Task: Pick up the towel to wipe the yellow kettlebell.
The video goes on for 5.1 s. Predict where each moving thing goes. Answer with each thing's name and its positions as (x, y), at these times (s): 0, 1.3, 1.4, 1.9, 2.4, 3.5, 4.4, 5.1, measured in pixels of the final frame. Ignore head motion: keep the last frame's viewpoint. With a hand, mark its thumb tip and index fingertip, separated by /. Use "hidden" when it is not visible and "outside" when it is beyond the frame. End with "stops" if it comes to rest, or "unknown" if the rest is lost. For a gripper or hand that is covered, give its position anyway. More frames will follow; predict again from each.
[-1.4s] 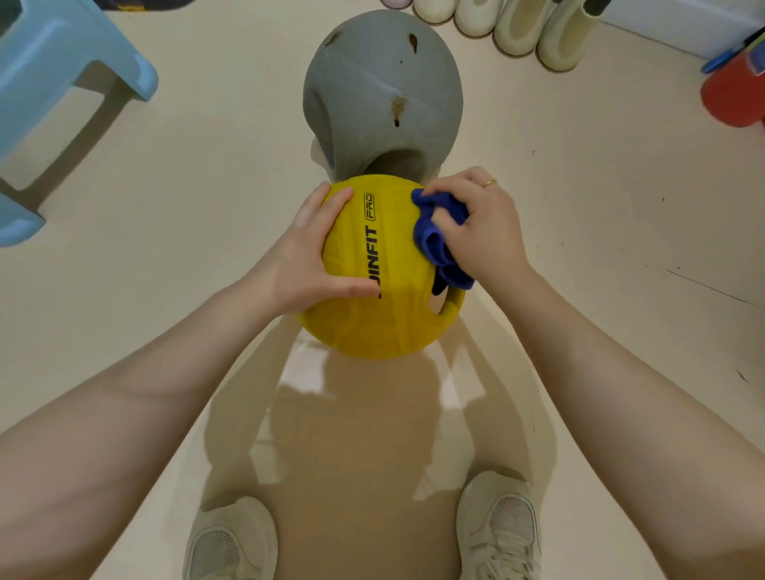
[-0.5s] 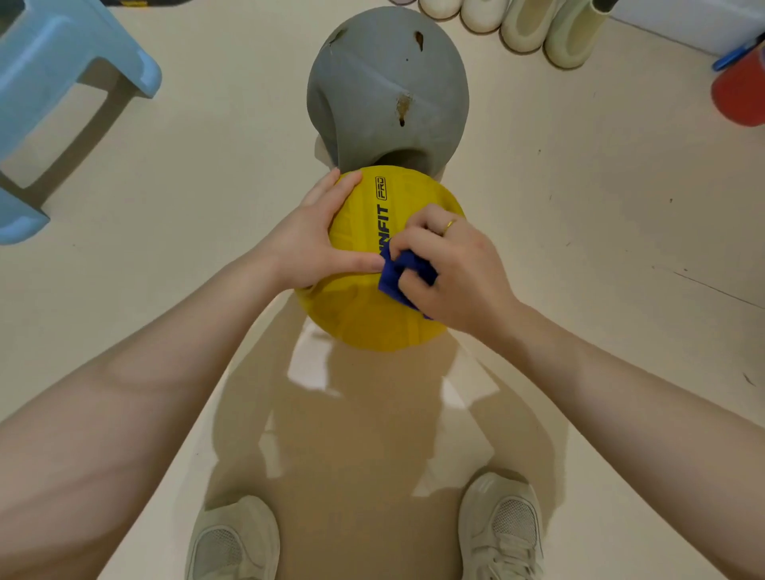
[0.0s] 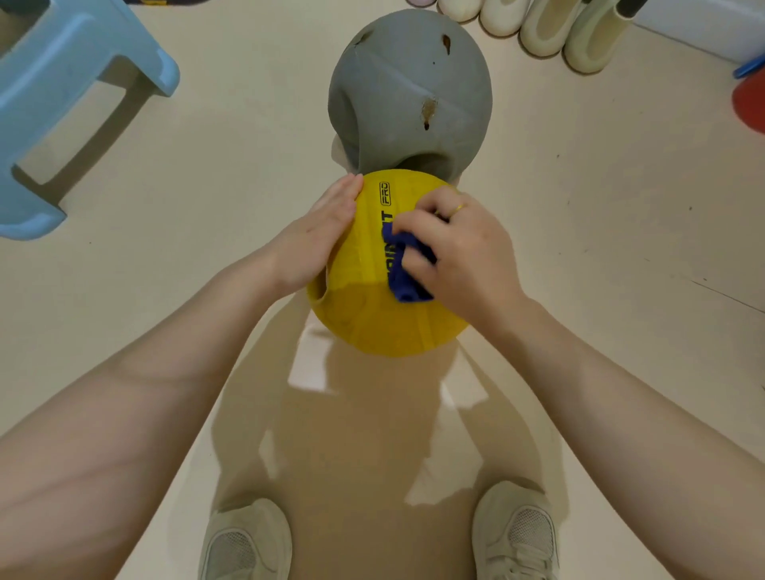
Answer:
yellow kettlebell ball: (392, 263) (408, 258) (410, 260) (410, 251) (403, 246) (385, 262) (323, 292) (320, 295)
blue towel: (406, 263) (399, 280) (401, 272) (419, 249) (413, 258) (423, 322) (367, 314) (369, 246)
left hand: (360, 199)/(364, 177) (355, 162)/(393, 172) (354, 165)/(397, 173) (379, 152)/(406, 165) (351, 261)/(354, 236) (270, 189)/(259, 160) (308, 258)/(311, 236) (314, 265)/(305, 237)
right hand: (409, 239)/(398, 230) (384, 246)/(382, 249) (383, 230)/(373, 234) (431, 216)/(421, 210) (420, 226)/(412, 221) (422, 300)/(412, 284) (349, 289)/(343, 283) (340, 212)/(335, 211)

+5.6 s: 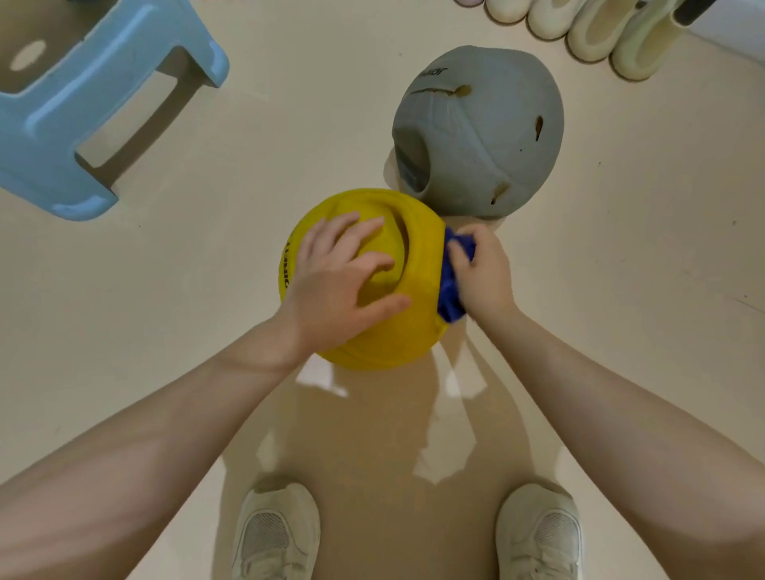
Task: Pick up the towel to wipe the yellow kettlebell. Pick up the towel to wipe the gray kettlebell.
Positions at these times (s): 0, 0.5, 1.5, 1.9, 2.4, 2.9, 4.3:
gray kettlebell ball: (478, 133) (478, 133) (567, 192) (570, 192) (568, 174) (546, 154) (584, 124)
blue towel: (453, 275) (449, 331) (671, 226) (654, 245) (633, 222) (601, 227) (597, 94)
left hand: (409, 294)/(390, 272) (425, 280)/(403, 274) (557, 243)/(533, 233) (544, 260)/(519, 204) (580, 224)/(504, 157) (557, 171)/(500, 108) (557, 118)/(536, 82)
right hand: (451, 238)/(449, 240) (457, 288)/(457, 288) (688, 193)/(689, 150) (664, 208)/(634, 172) (646, 177)/(617, 147) (620, 180)/(616, 145) (615, 75)/(582, 74)

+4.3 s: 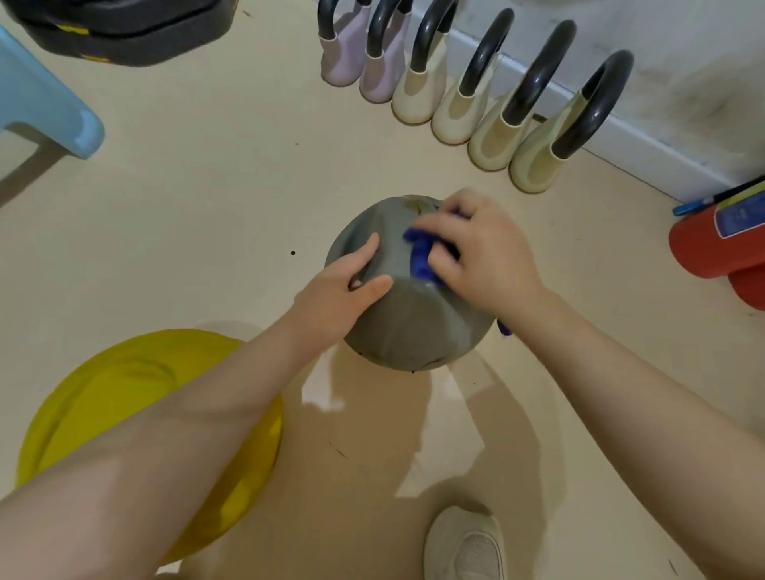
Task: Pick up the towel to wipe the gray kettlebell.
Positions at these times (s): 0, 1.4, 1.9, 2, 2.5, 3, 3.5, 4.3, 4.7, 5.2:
gray kettlebell ball: (412, 282) (447, 320) (436, 330) (429, 328) (442, 321) (442, 322) (430, 321) (428, 286) (424, 285) (425, 274)
blue towel: (424, 255) (443, 264) (431, 276) (440, 246) (463, 237) (476, 251) (485, 269) (481, 239) (482, 242) (429, 252)
left hand: (387, 271)/(375, 225) (406, 352)/(440, 269) (405, 355)/(408, 266) (401, 350)/(405, 263) (437, 331)/(432, 252) (425, 338)/(437, 259) (395, 332)/(407, 261) (395, 252)/(402, 232) (385, 244)/(395, 230) (396, 219)/(403, 226)
right hand: (434, 243)/(414, 228) (449, 248)/(426, 240) (434, 254)/(409, 253) (446, 231)/(424, 228) (463, 224)/(443, 222) (474, 239)/(452, 238) (491, 258)/(470, 249) (490, 228)/(475, 211) (490, 223)/(478, 206) (440, 237)/(423, 228)

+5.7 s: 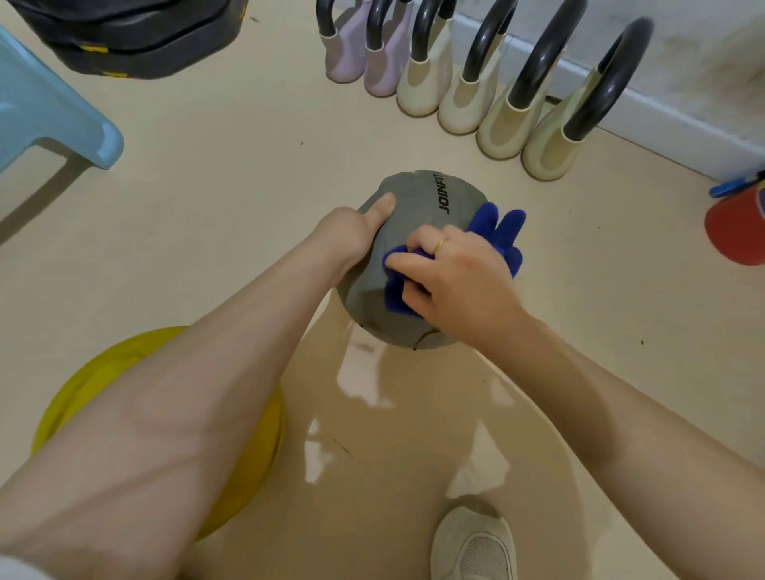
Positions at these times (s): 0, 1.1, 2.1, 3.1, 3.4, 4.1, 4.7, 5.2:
gray kettlebell ball: (418, 259) (412, 215) (384, 207) (380, 217) (386, 211) (359, 201) (334, 192) (335, 186)
blue towel: (406, 281) (410, 237) (403, 229) (383, 219) (398, 212) (431, 206) (327, 211) (322, 211)
left hand: (392, 192)/(381, 233) (381, 210)/(387, 227) (341, 212)/(351, 241) (327, 216)/(346, 242) (330, 208)/(354, 232) (296, 210)/(330, 221) (265, 212)/(303, 216) (284, 200)/(318, 215)
right hand: (411, 270)/(406, 272) (413, 215)/(405, 199) (415, 210)/(409, 198) (389, 199)/(376, 187) (406, 193)/(399, 179) (442, 177)/(445, 165) (326, 193)/(319, 182) (322, 199)/(320, 186)

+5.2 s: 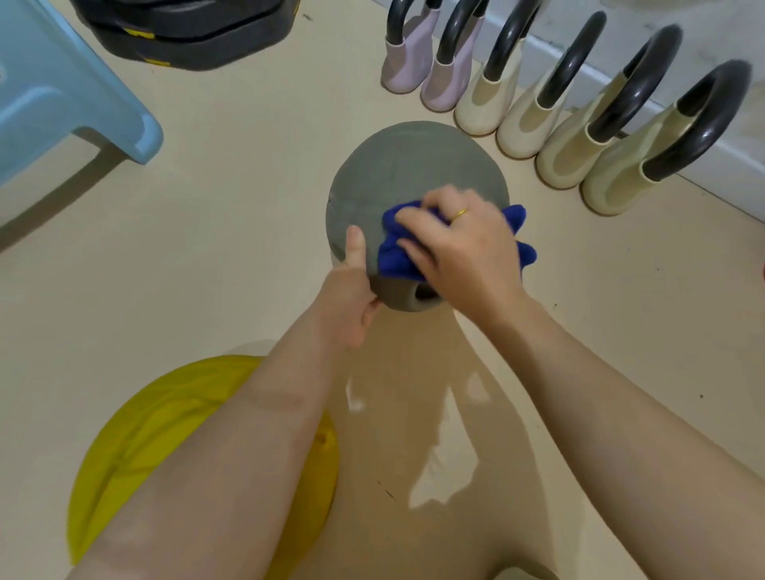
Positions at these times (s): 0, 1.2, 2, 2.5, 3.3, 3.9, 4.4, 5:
gray kettlebell ball: (417, 215) (383, 251) (350, 268) (314, 256) (221, 251) (210, 256) (144, 255) (134, 246)
blue towel: (406, 244) (399, 266) (381, 256) (396, 262) (244, 245) (304, 250) (119, 281) (138, 273)
left hand: (358, 225)/(383, 240) (383, 214)/(364, 164) (351, 321)/(321, 211) (295, 302)/(264, 214) (197, 245)/(175, 193) (180, 271)/(162, 213) (95, 167)/(122, 206) (95, 176)/(114, 202)
right hand: (409, 231)/(406, 216) (403, 241)/(399, 217) (397, 234)/(390, 218) (405, 221)/(401, 222) (246, 229)/(247, 205) (305, 206)/(310, 191) (110, 267)/(117, 241) (139, 262)/(121, 252)

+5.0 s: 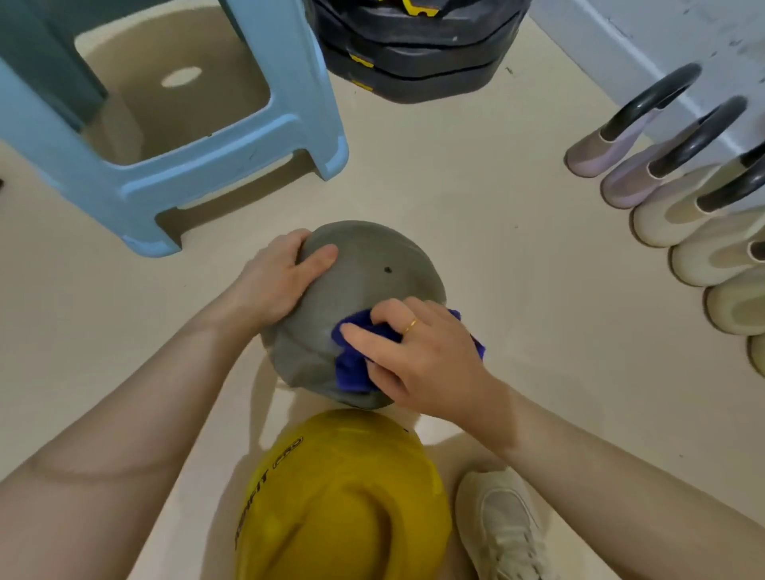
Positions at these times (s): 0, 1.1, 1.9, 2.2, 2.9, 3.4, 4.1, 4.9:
gray kettlebell ball: (354, 313) (357, 315) (347, 295) (345, 299) (338, 297) (316, 270) (300, 270) (363, 331)
blue towel: (361, 350) (409, 294) (366, 282) (368, 250) (411, 268) (358, 292) (409, 272) (476, 359)
left hand: (341, 240)/(334, 252) (370, 243)/(335, 196) (308, 233)/(315, 219) (296, 238)/(303, 218) (314, 356)/(268, 297) (286, 304)/(246, 280) (251, 311)/(237, 284) (289, 333)/(281, 317)
right hand: (367, 343)/(350, 323) (415, 273)/(392, 257) (369, 256)/(353, 239) (365, 229)/(350, 215) (414, 242)/(399, 228) (365, 276)/(366, 258) (375, 248)/(357, 215) (429, 308)/(437, 318)

